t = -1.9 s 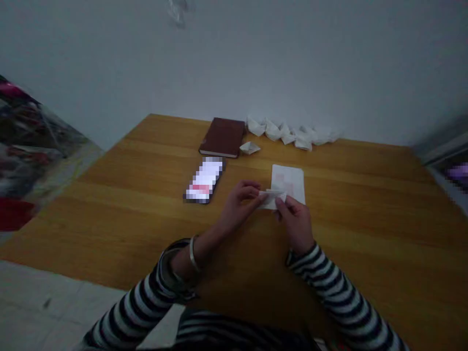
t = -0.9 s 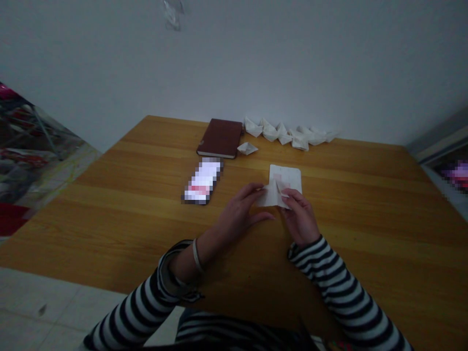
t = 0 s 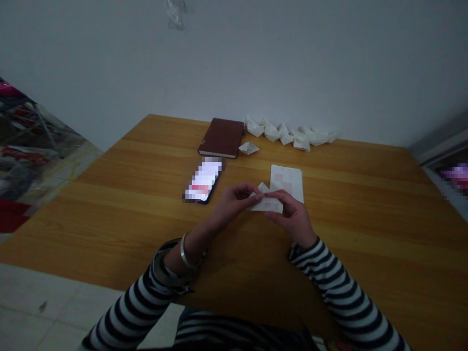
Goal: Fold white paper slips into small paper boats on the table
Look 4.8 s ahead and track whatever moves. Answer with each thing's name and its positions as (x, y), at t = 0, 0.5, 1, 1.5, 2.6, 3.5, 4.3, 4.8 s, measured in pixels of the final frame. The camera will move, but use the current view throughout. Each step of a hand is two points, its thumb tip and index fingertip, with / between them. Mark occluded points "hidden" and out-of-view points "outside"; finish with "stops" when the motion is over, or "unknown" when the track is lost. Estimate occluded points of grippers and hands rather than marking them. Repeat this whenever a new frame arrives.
folded white paper slip: (265, 201) (263, 201) (268, 197) (266, 196) (268, 201) (266, 210) (258, 208) (264, 194)
left hand: (265, 199)/(260, 197) (265, 200)/(261, 198) (270, 216)/(277, 195) (267, 207)/(274, 193) (270, 204)/(265, 192) (264, 206)/(260, 215) (261, 199)/(259, 213) (263, 204)/(264, 194)
right hand: (265, 214)/(266, 196) (264, 214)/(265, 199) (276, 206)/(278, 200) (274, 204)/(274, 197) (278, 199)/(278, 190) (266, 204)/(267, 210) (268, 205)/(261, 202) (272, 204)/(270, 196)

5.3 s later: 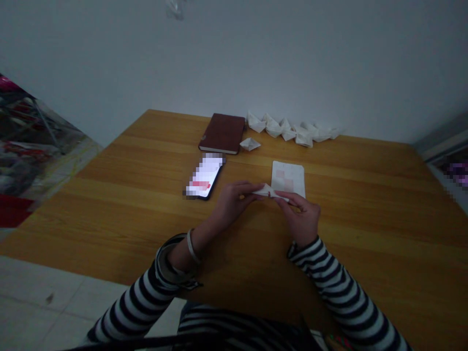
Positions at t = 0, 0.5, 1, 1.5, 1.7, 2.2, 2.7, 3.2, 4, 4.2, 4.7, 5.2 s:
folded white paper slip: (268, 192) (267, 190) (269, 195) (270, 200) (269, 202) (269, 194) (269, 198) (271, 191) (275, 198) (276, 194) (261, 202) (272, 196)
left hand: (261, 197)/(265, 185) (255, 181)/(256, 174) (263, 198)/(268, 189) (260, 198)/(263, 198) (261, 200)/(266, 200) (262, 192)/(265, 192) (267, 201)/(272, 200) (263, 205)/(268, 187) (265, 208)/(276, 185) (264, 208)/(272, 186) (261, 203)/(268, 197) (273, 204)/(271, 181)
right hand: (277, 199)/(275, 193) (280, 195)/(280, 191) (275, 198)/(274, 195) (270, 201)/(270, 201) (273, 200)/(269, 202) (271, 199)/(275, 193) (275, 196)/(273, 190) (267, 201)/(264, 191) (266, 205)/(260, 188) (269, 204)/(263, 188) (269, 211)/(260, 189) (281, 198)/(275, 191)

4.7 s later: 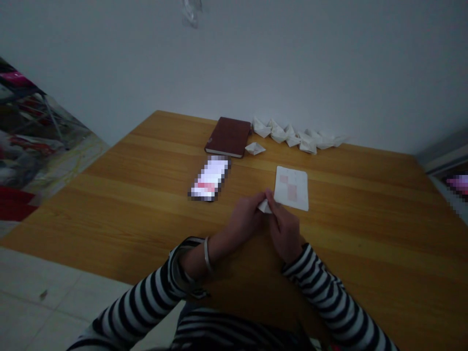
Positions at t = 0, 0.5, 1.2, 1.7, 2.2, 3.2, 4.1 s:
folded white paper slip: (265, 206) (276, 201) (276, 207) (275, 212) (274, 212) (276, 216) (274, 200)
left hand: (265, 207)/(272, 201) (277, 208)/(276, 186) (270, 210)/(275, 193) (266, 209)/(272, 196) (277, 224)/(271, 212) (279, 215)/(270, 217) (272, 206)/(277, 204)
right hand: (273, 215)/(266, 193) (285, 203)/(280, 196) (283, 208)/(277, 205) (284, 209)/(272, 208) (282, 209)/(278, 215) (281, 210)/(283, 217) (281, 201)/(274, 197)

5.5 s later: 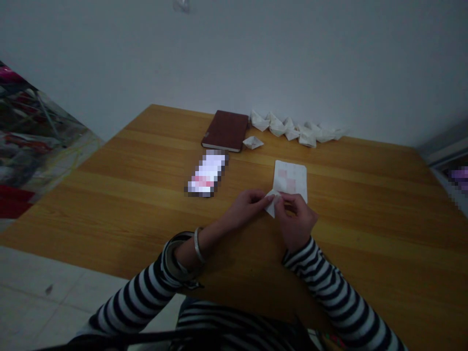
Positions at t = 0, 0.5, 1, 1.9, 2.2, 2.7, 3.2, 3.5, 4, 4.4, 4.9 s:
folded white paper slip: (272, 204) (264, 203) (268, 199) (273, 201) (278, 195) (271, 199) (257, 212) (262, 198) (271, 188) (274, 192) (273, 197)
left hand: (274, 197)/(266, 211) (270, 192)/(268, 201) (274, 200)/(270, 185) (274, 213)/(273, 192) (271, 203)/(269, 186) (272, 196)/(267, 192) (262, 198)/(269, 184) (261, 185)/(257, 170) (269, 197)/(267, 195) (273, 206)/(270, 195) (270, 201)/(265, 195)
right hand: (279, 199)/(278, 197) (271, 203)/(267, 201) (271, 197)/(274, 191) (279, 194)/(275, 195) (286, 191)/(283, 192) (274, 198)/(278, 190) (270, 211)/(266, 201) (268, 208)/(266, 199) (276, 201)/(280, 188) (278, 202)/(276, 196) (277, 203)/(282, 206)

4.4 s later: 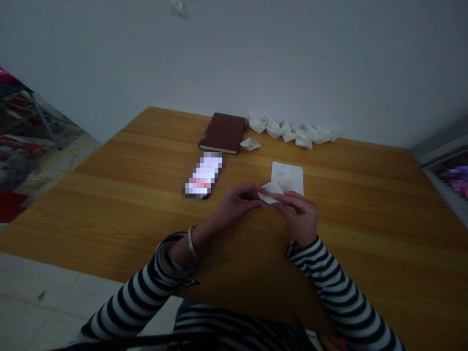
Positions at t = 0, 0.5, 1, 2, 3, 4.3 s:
folded white paper slip: (271, 193) (269, 199) (271, 195) (265, 197) (276, 204) (277, 197)
left hand: (269, 207)/(267, 197) (266, 202)/(261, 196) (264, 190)/(261, 183) (263, 190)/(262, 192) (270, 196)/(269, 211) (269, 206)/(274, 188)
right hand: (275, 203)/(272, 197) (273, 205)/(278, 208) (281, 198)/(285, 201) (282, 196)/(271, 205) (284, 195)/(281, 213) (280, 194)/(278, 179)

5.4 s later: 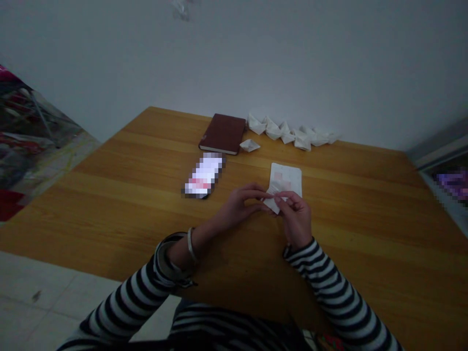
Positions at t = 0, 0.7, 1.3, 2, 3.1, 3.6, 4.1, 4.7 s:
folded white paper slip: (273, 200) (271, 194) (272, 191) (274, 189) (271, 190) (271, 193) (274, 194) (273, 197)
left hand: (269, 208)/(272, 199) (266, 196)/(257, 198) (263, 191)/(259, 186) (266, 196)/(266, 190) (261, 190)/(261, 183) (264, 192)/(266, 184) (264, 192)/(266, 186) (269, 199)/(273, 189)
right hand: (277, 197)/(276, 196) (275, 199)/(279, 206) (279, 196)/(280, 194) (277, 197)/(280, 198) (282, 193)/(283, 194) (273, 202)/(267, 207) (288, 198)/(272, 211) (279, 199)/(270, 212)

